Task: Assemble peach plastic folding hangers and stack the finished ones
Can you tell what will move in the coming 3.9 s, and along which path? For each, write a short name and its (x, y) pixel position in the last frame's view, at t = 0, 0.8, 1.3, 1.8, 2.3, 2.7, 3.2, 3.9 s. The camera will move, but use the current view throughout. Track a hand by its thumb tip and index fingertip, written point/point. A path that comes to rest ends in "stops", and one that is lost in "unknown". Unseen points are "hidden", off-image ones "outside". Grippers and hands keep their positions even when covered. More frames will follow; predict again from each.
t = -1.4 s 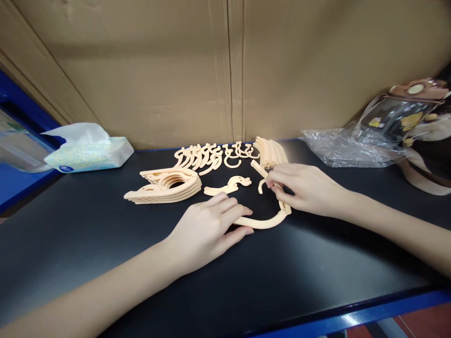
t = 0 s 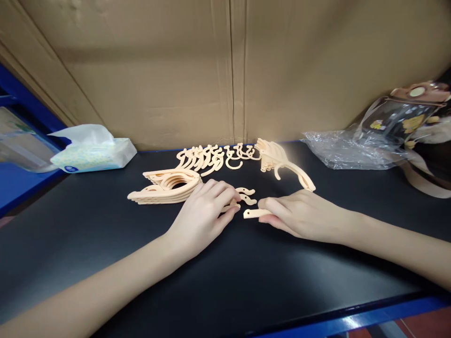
peach folding hanger frame: (302, 178) (293, 179) (291, 177) (290, 179) (288, 183) (286, 187) (285, 186) (276, 183)
peach hanger clip piece: (242, 198) (237, 206) (239, 209) (237, 215) (238, 219) (239, 221) (237, 224) hidden
left hand: (236, 206)/(239, 204) (239, 208)/(239, 209) (243, 214)/(233, 224) (246, 220)/(231, 221) (245, 224)/(226, 224) (245, 226)/(226, 222) (244, 223)/(224, 227) (246, 228)/(232, 230)
right hand: (264, 219)/(270, 213) (264, 210)/(253, 202) (267, 213)/(254, 208) (265, 218)/(255, 211) (265, 222)/(254, 215) (264, 224)/(254, 222) (263, 225)/(253, 222) (266, 218)/(255, 207)

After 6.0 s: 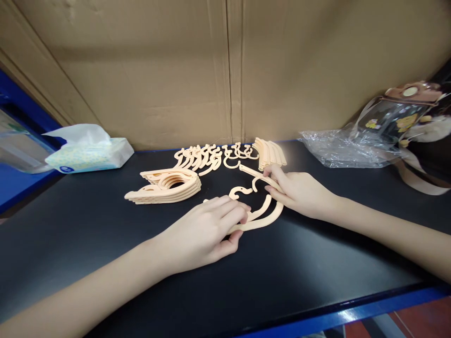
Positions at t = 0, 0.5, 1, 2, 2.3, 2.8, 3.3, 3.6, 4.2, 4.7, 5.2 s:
peach folding hanger frame: (276, 208) (277, 208) (261, 211) (231, 228) (225, 221) (226, 218) (224, 208) (232, 213) (230, 209) (230, 207) (242, 208)
peach hanger clip piece: (258, 212) (250, 208) (243, 205) hidden hidden hidden hidden hidden hidden hidden hidden
peach hanger clip piece: (233, 193) (233, 193) (233, 193) (233, 193) (238, 192) (254, 197) (272, 198) (278, 209) (281, 203) (279, 198) (264, 194)
left hand: (237, 228)/(240, 234) (231, 228)/(243, 231) (231, 210)/(228, 207) (228, 214)/(231, 199) (225, 207)/(229, 199) (223, 202)/(228, 202) (225, 194)/(227, 197) (230, 202)/(236, 196) (233, 210)/(244, 196) (241, 213)/(242, 199) (243, 216)/(237, 218)
right hand: (270, 187)/(267, 179) (266, 191)/(265, 186) (264, 198)/(263, 196) (259, 222)/(250, 209) (267, 191)/(254, 193) (274, 200)/(270, 206) (289, 208)/(288, 215) (279, 214)/(289, 215) (276, 208)/(286, 208) (270, 202)/(282, 206) (267, 194)/(274, 208)

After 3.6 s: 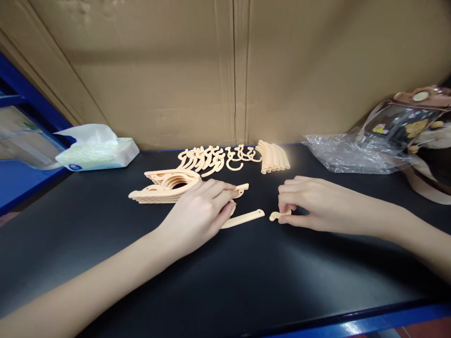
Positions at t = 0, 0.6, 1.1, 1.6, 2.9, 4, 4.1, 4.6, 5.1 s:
peach folding hanger frame: (234, 216) (232, 212) (232, 210) (244, 211) (247, 211) (247, 213) stops
peach hanger clip piece: (280, 214) (284, 208) (282, 203) (267, 199) (267, 207) (268, 210) (268, 210) (274, 214) (275, 214)
left hand: (232, 205)/(238, 199) (235, 213)/(246, 199) (243, 216)/(245, 202) (245, 219)/(239, 221) (246, 220)/(243, 222) (246, 222)/(243, 224) (246, 222)/(243, 224) (247, 224)/(243, 226) (247, 226)/(242, 227)
right hand: (281, 219)/(292, 221) (279, 213)/(289, 213) (272, 206)/(285, 211) (269, 198)/(277, 213) (267, 209)/(277, 211) (267, 213)/(278, 212) (266, 212)/(278, 211) (265, 216)/(278, 212) (264, 216)/(280, 214)

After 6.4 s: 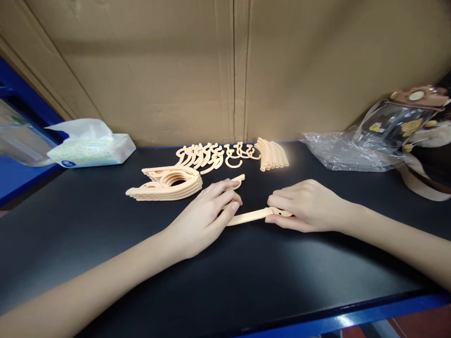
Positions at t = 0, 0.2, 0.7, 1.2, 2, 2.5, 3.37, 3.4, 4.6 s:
peach folding hanger frame: (240, 218) (230, 220) (230, 220) (229, 226) (228, 223) (237, 218) (259, 218) (260, 217) (247, 202)
peach hanger clip piece: (280, 212) (280, 221) (249, 212) (243, 229) (256, 224) hidden hidden hidden hidden
left hand: (236, 206)/(242, 211) (228, 208)/(237, 202) (233, 202)/(237, 189) (230, 201)/(236, 184) (231, 201)/(236, 186) (240, 213)/(244, 203) (238, 223)/(252, 204) (239, 224)/(253, 204) (247, 228)/(243, 183)
right hand: (269, 216)/(281, 215) (277, 224)/(280, 227) (277, 219)/(263, 230) (263, 258)/(259, 244) (267, 240)/(246, 232) (265, 224)/(249, 223) (267, 196)/(262, 200) (267, 197)/(260, 200) (264, 196)/(270, 208)

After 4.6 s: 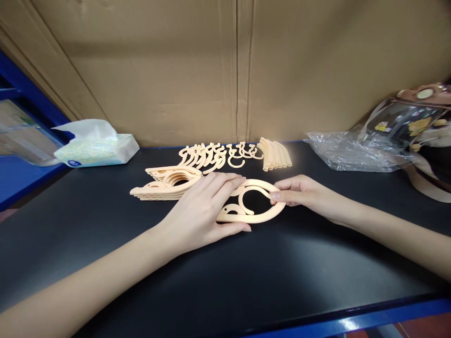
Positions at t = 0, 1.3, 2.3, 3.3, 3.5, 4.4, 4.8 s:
peach folding hanger frame: (250, 202) (171, 175) (173, 175) (169, 177) stops
left hand: (250, 228)/(247, 183) (172, 183)/(172, 156) (174, 187)/(174, 159) (164, 161)/(164, 132) (177, 159)/(177, 134) (246, 207)/(246, 185) (246, 207)/(246, 186)
right hand: (267, 196)/(274, 208) (267, 218)/(250, 194) (267, 218)/(251, 194) unknown

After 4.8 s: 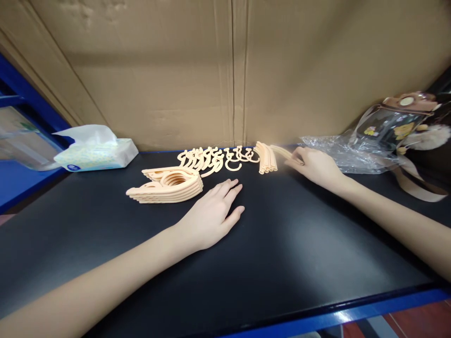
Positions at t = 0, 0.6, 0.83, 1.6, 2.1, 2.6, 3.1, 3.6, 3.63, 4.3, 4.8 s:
pair of curved peach hanger arms: (285, 153) (258, 167) (251, 203) (255, 219) stops
peach hanger hook: (254, 157) (254, 157) (254, 157) (254, 157) (254, 157) (254, 157) (247, 154) (244, 146) (245, 149) (263, 195) (266, 196)
left hand: (242, 208)/(242, 188) (244, 204)/(246, 172) (244, 211)/(246, 199) (251, 224)/(252, 216) (237, 199)/(249, 195) (231, 200)/(240, 190) (230, 200)/(240, 190) (230, 200)/(240, 190) (230, 200)/(240, 190) (231, 200)/(241, 191) (231, 194)/(243, 187)
right hand: (289, 160)/(294, 161) (286, 174)/(285, 176) (271, 206)/(274, 211) (280, 229)/(281, 219) (278, 234)/(278, 218) (262, 165)/(264, 168) (250, 155)/(252, 158) (251, 151)/(251, 153) (252, 153)/(253, 155) (276, 201)/(277, 203) (271, 200)/(277, 203)

